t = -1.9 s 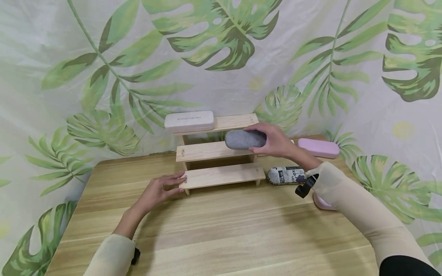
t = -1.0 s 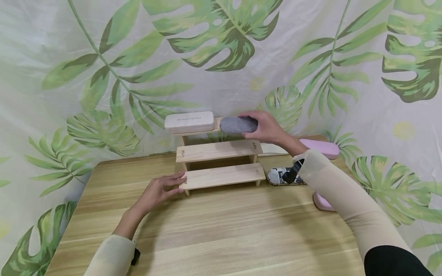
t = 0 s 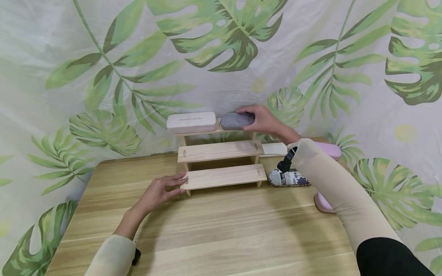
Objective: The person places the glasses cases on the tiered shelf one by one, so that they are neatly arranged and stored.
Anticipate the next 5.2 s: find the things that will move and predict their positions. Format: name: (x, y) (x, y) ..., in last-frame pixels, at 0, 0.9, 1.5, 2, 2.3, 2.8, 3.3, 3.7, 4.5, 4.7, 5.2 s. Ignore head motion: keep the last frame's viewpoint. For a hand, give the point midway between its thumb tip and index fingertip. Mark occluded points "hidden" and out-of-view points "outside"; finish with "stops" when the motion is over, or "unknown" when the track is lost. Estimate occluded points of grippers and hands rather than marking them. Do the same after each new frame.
right hand: (231, 121) (229, 120) (228, 119) (229, 118) (231, 118) (241, 118) (251, 122) (257, 126) (268, 142) (270, 146) (274, 154)

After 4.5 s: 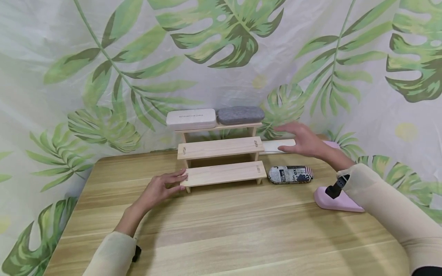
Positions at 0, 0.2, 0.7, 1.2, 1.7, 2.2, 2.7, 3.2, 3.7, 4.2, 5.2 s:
newspaper-print glasses case: (290, 175) (290, 175) (290, 175) (290, 175) (290, 175) (290, 175) (289, 175) (289, 175) (290, 173) (292, 167) (289, 154)
right hand: (268, 139) (269, 143) (274, 151) (275, 162) (279, 169) (280, 173) (279, 174) (278, 174) (278, 173) (280, 166) (278, 153)

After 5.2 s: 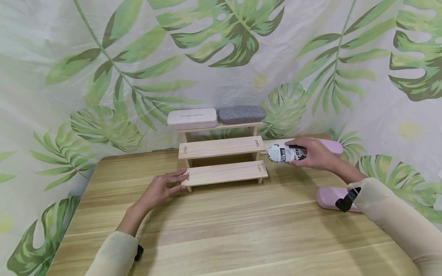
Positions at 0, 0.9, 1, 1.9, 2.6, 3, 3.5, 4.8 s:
newspaper-print glasses case: (290, 153) (281, 147) (279, 146) (267, 145) (257, 144) (252, 144) (243, 144) (220, 144)
right hand: (279, 153) (271, 146) (269, 146) (256, 145) (248, 144) (242, 143) (234, 143) (212, 143)

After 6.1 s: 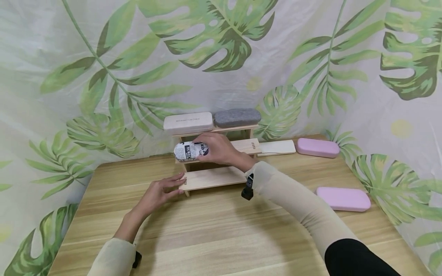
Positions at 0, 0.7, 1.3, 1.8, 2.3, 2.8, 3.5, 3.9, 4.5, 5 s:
right hand: (188, 149) (184, 150) (182, 151) (180, 151) (183, 150) (194, 152) (217, 157) (232, 161) (253, 167) (271, 174)

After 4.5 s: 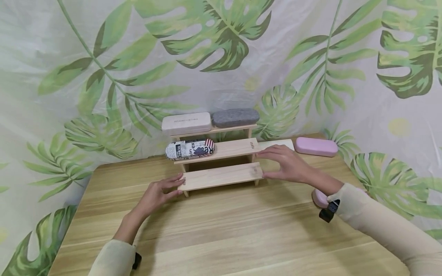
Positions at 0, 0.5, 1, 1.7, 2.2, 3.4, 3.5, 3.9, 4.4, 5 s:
pink glasses case: (321, 199) (321, 199) (321, 199) (321, 199) (337, 197) (335, 197) (333, 195) (326, 188) (314, 179) (299, 169)
right hand: (251, 166) (270, 173) (288, 179) (310, 189) (319, 195) (323, 194) (322, 193) (314, 186) (303, 176) (289, 165)

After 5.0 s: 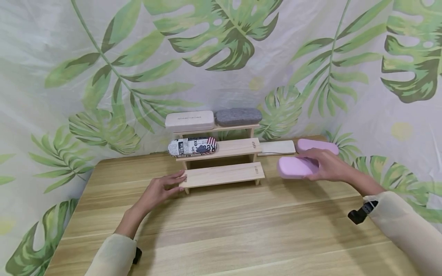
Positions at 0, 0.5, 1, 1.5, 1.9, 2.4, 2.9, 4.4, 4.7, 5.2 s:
pink glasses case: (303, 168) (294, 160) (285, 152) (276, 147) (267, 146) (260, 144) (254, 145) (244, 142) stops
right hand: (291, 166) (283, 160) (274, 153) (264, 147) (255, 145) (248, 145) (244, 144) (234, 144) stops

